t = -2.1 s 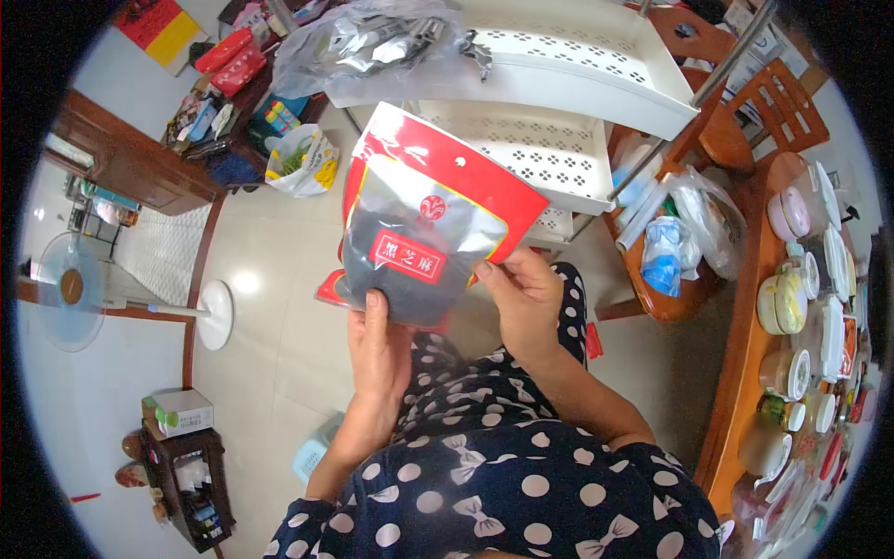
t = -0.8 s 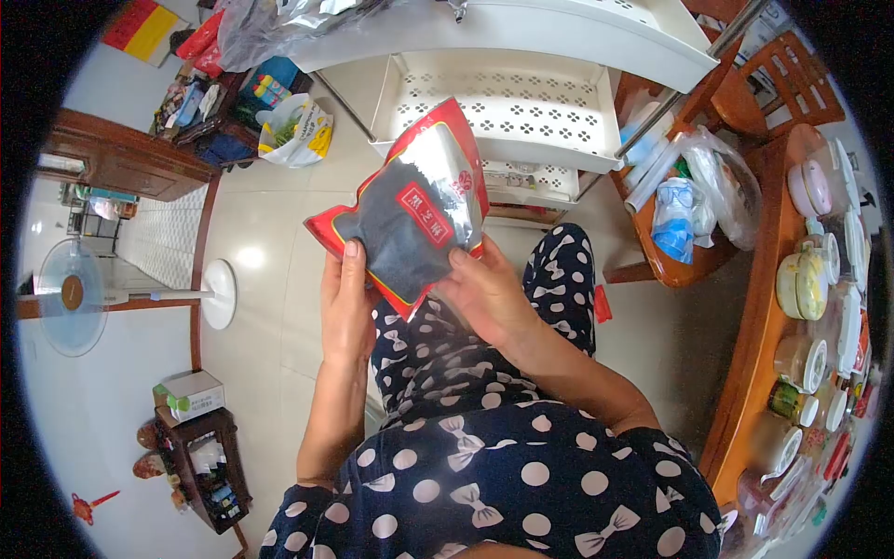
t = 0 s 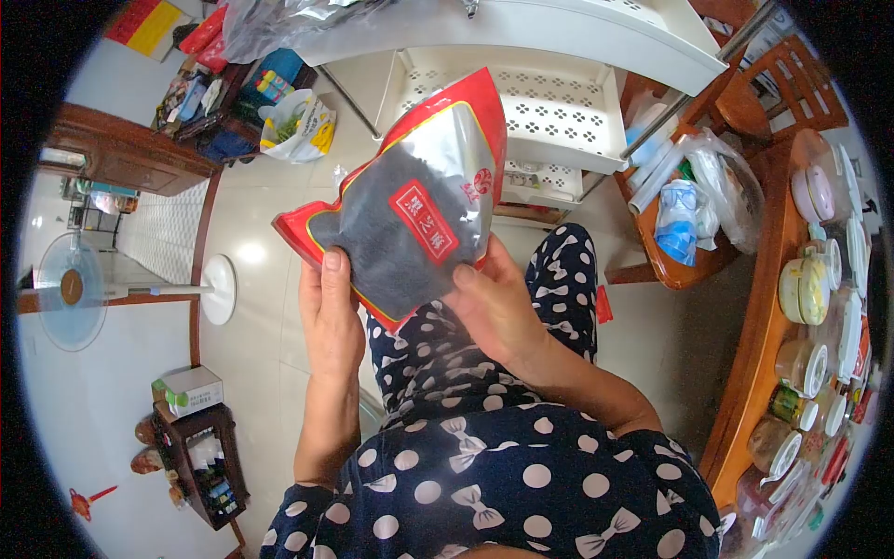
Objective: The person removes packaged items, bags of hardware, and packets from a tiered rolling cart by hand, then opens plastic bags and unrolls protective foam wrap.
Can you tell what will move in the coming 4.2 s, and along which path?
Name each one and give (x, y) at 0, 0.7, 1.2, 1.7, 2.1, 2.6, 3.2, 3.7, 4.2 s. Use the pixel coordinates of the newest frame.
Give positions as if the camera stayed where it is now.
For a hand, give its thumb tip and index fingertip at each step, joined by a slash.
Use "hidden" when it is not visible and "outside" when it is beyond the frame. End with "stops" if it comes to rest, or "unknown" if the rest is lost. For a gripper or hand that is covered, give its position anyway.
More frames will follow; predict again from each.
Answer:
red black-sesame packets: (412, 210) (408, 212) (517, 225) (707, 305) (722, 238) (711, 241) stops
crumpled clear plastic bag: hidden hidden (442, 289) (474, 280) (478, 279) (483, 278) (458, 270) (437, 259) (448, 260)
left hand: (323, 250)/(336, 221) (340, 246)/(365, 225) (435, 275)/(444, 263) (445, 281)/(450, 274) (453, 278)/(458, 270) (457, 275)/(462, 269) (426, 280)/(425, 260) (403, 286)/(384, 261) (435, 278)/(438, 269)
right hand: (456, 268)/(455, 220) (487, 239)/(460, 216) (561, 263)/(533, 255) (711, 329)/(702, 316) (696, 256)/(697, 254) (666, 277)/(663, 271) (476, 263)/(472, 253) (481, 252)/(473, 240) (477, 262)/(473, 246)

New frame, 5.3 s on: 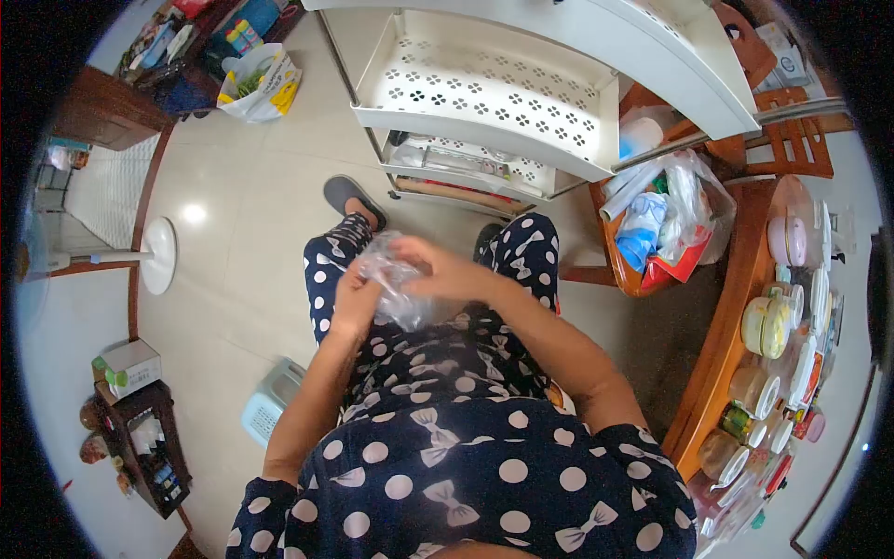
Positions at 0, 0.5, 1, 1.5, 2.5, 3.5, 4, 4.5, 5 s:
crumpled clear plastic bag: (395, 284) (344, 262) (342, 264) (350, 266) (348, 272) (348, 253) (354, 256) (369, 271) (376, 310)
metal wire dish tongs: (458, 164) (458, 164) (461, 154) (469, 176) (559, 132) stops
white roll of wrap: hidden (433, 153) (433, 153) (433, 153) (433, 153) (433, 153) (444, 155) (407, 215) (369, 268)
left hand: (385, 272)/(386, 259) (333, 257)/(330, 249) (330, 259)/(328, 250) (340, 262)/(337, 253) (337, 266)/(333, 258) (336, 249)/(335, 241) (338, 252)/(336, 242) (353, 267)/(351, 252) (324, 275)/(365, 259)
right hand: (404, 283)/(392, 250) (472, 181)/(474, 170) (483, 169)/(487, 164) (486, 202)/(480, 198) (598, 147)/(603, 140) (457, 184)/(464, 146) (468, 182)/(477, 156) (422, 207)/(416, 206) (371, 252)/(371, 239)

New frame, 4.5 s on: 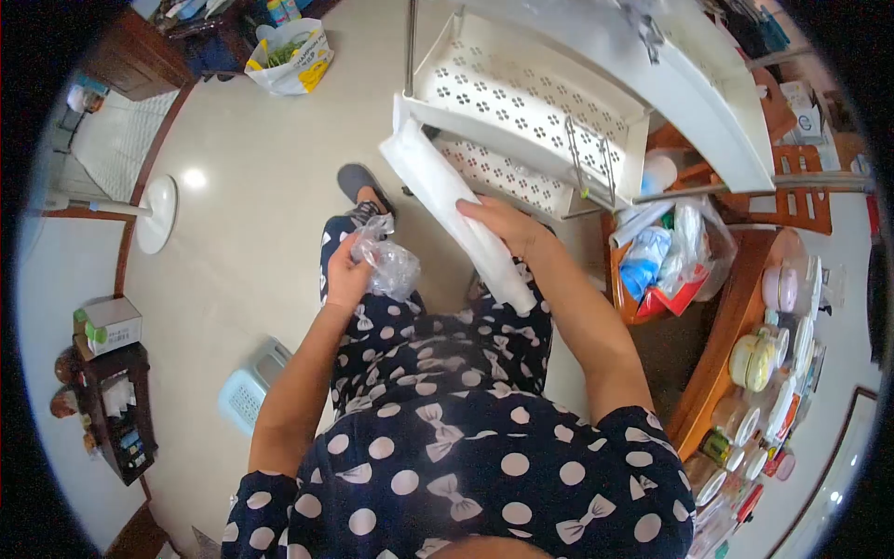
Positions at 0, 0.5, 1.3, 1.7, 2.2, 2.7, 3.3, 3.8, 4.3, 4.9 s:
crumpled clear plastic bag: (388, 261) (400, 300) (356, 298) (362, 306) (250, 284) (289, 305) (302, 277) (278, 321) (304, 350) (301, 332)
white roll of wrap: (458, 212) (416, 257) (348, 248) (370, 230) (422, 258) (459, 266) (475, 214) (512, 286) (523, 301) (510, 265)
left hand: (373, 256)/(373, 240) (357, 257)/(395, 248) (321, 228)/(339, 224) (350, 265)/(356, 257) (247, 202)/(268, 201) (307, 225)/(315, 221) (288, 231)/(258, 192) (269, 224)/(294, 217) (305, 248)/(334, 249) (296, 265)/(293, 229)
right hand: (458, 207)/(448, 206) (405, 243)/(402, 230) (434, 304)/(423, 289) (481, 267)/(486, 226) (556, 253)/(543, 228) (564, 245)/(562, 217) (573, 236)/(576, 188) (626, 296)/(637, 275) (625, 293)/(634, 274) (595, 240)/(610, 174)

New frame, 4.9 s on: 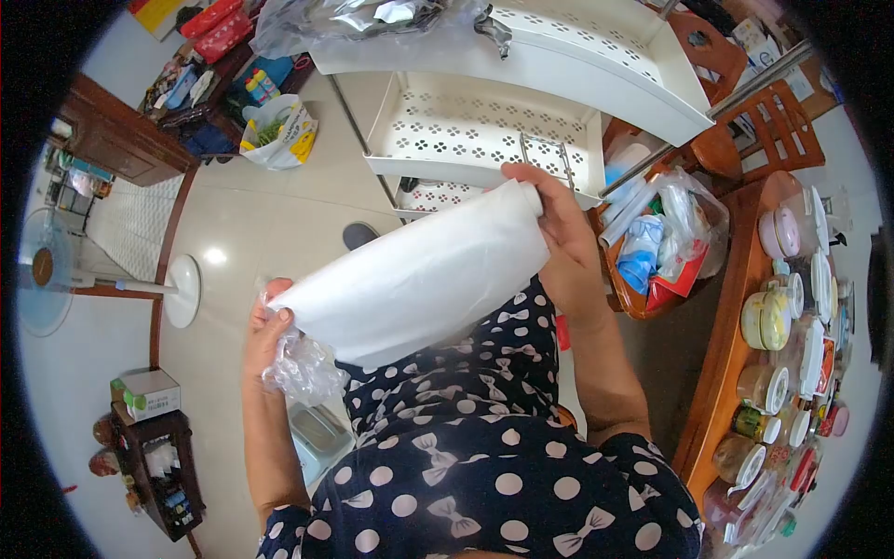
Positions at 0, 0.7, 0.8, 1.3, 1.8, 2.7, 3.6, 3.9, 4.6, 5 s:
crumpled clear plastic bag: (303, 368) (288, 348) (291, 348) (296, 323) (293, 338) (284, 334) (291, 330) (290, 324) (291, 328) (285, 338)
white roll of wrap: (416, 273) (422, 245) (425, 240) (400, 235) (403, 237) (394, 257) (396, 257) (397, 262) (390, 248) (390, 256)
left hand: (291, 311)/(287, 284) (264, 260)/(289, 259) (279, 265)/(291, 255) (279, 277)/(257, 241) (255, 264)/(265, 248) (281, 271)/(272, 243) (284, 254)/(290, 243) (294, 261)/(282, 227) (288, 248)/(289, 252) (291, 261)/(286, 248)
right hand: (526, 237)/(517, 173) (554, 235)/(547, 215) (558, 235)/(551, 213) (525, 216)/(513, 187) (516, 232)/(513, 176) (513, 224)/(514, 205) (513, 262)/(514, 224) (517, 277)/(507, 251) (509, 253)/(498, 219) (515, 256)/(494, 221)

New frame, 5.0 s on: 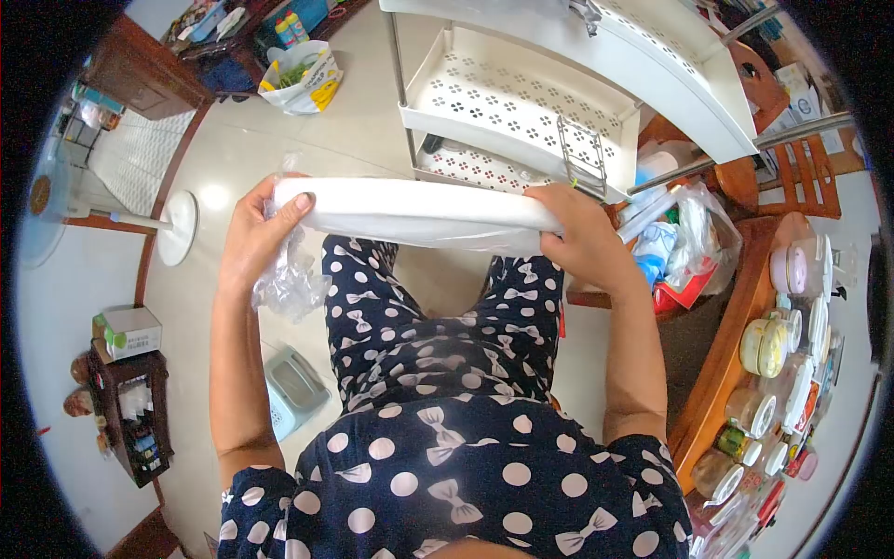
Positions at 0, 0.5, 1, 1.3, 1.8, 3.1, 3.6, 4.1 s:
crumpled clear plastic bag: (291, 282) (292, 273) (306, 267) (308, 259) (287, 258) (296, 278) (308, 290) (309, 279)
left hand: (313, 197)/(306, 184) (315, 205)/(309, 194) (293, 180)/(295, 184) (298, 190)/(296, 186) (323, 214)/(304, 167) (344, 224)/(332, 184) (352, 222)/(341, 168) (352, 227)/(341, 186)
right hand: (548, 233)/(534, 194) (562, 220)/(540, 183) (543, 224)/(519, 180) (512, 228)/(515, 185) (526, 246)/(524, 223) (537, 253)/(522, 228) (520, 232)/(529, 201) (536, 241)/(520, 215)

